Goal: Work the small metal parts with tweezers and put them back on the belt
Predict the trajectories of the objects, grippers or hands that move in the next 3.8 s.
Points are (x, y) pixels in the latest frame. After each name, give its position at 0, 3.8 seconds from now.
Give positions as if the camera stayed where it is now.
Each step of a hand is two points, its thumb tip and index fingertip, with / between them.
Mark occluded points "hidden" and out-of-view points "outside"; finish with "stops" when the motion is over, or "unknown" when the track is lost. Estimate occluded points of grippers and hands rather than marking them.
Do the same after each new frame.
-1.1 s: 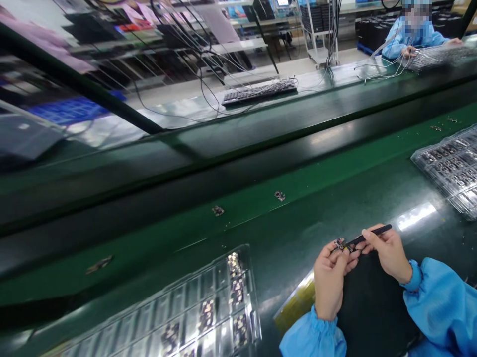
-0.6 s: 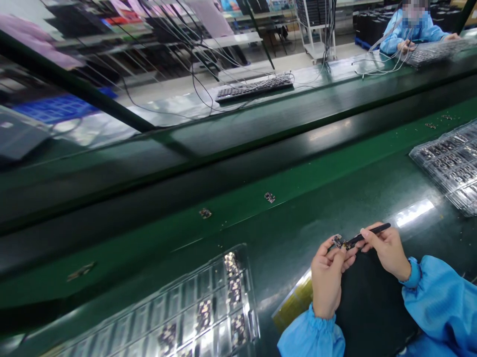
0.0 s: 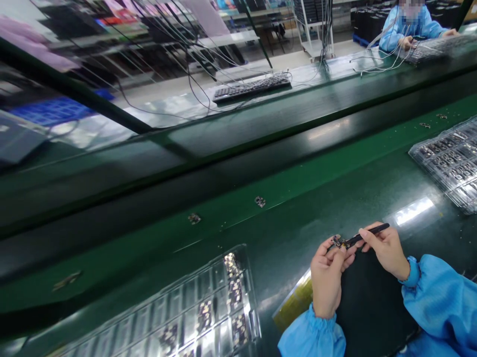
black tweezers: (367, 234) (382, 251)
small metal part: (339, 241) (207, 214)
right hand: (359, 231)/(360, 235) (373, 261)/(375, 258)

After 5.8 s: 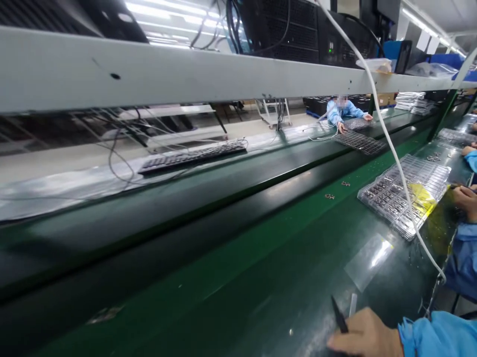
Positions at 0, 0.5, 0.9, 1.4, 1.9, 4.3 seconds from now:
black tweezers: (348, 324) outside (372, 328) outside outside (349, 273)

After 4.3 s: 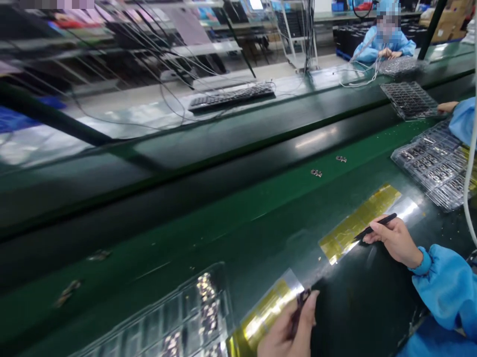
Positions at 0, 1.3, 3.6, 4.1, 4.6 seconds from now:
black tweezers: (375, 227) (357, 245) hidden hidden hidden
small metal part: hidden (336, 258) (164, 239) stops
clear plastic tray of metal parts: (409, 100) (409, 100) (388, 124) (361, 138) (338, 149)
right hand: (373, 226)/(370, 228) (348, 244)/(346, 246) unknown

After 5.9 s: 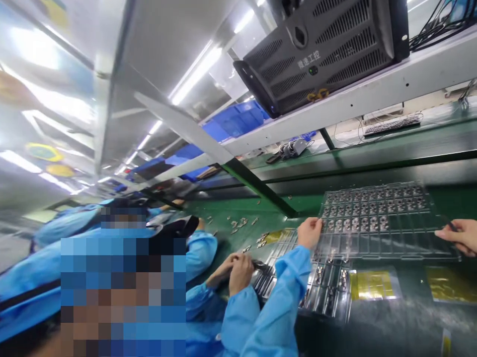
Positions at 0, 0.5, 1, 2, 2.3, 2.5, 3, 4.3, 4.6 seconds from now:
black tweezers: (452, 227) (356, 279) (353, 291) (432, 304) (474, 311) outside (475, 321) (474, 325) (475, 325)
small metal part: (426, 192) (426, 192) (426, 192) (353, 201) (361, 199) (370, 197) hidden hidden hidden
clear plastic tray of metal parts: (382, 221) (309, 248) (307, 258) (364, 235) stops
left hand: (322, 219)/(320, 219) (261, 253)/(262, 253) (265, 256)/(267, 258) (353, 197)/(350, 195) (351, 188)/(349, 189) (355, 198)/(355, 199) outside outside outside
right hand: (437, 232)/(449, 238) (349, 302)/(355, 284) (349, 311)/(353, 301) unknown

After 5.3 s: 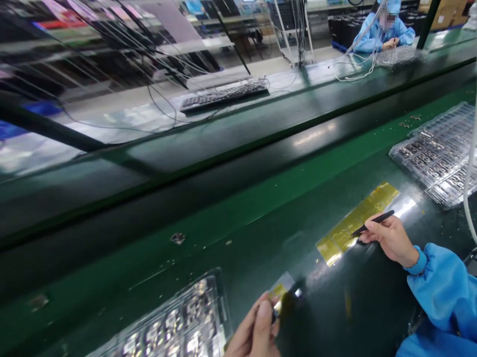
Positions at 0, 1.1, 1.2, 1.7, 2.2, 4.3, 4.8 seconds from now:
black tweezers: (374, 224) (345, 247) (344, 248) (346, 247) (345, 248) hidden hidden
small metal part: (274, 313) (325, 266) (325, 266) (326, 267) (325, 265) (200, 216) (200, 216)
left hand: (281, 295)/(280, 286) (327, 271)/(330, 261) stops
right hand: (368, 222)/(367, 224) (332, 253)/(334, 256) stops

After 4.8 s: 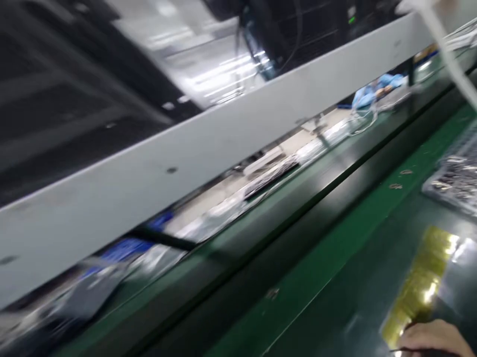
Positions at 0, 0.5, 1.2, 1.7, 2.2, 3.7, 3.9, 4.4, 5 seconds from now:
black tweezers: hidden (437, 314) (458, 351) (464, 356) (452, 308) (426, 325) (428, 326) outside (445, 342)
small metal part: hidden hidden outside outside outside (404, 344) (404, 345) (404, 344) (304, 307)

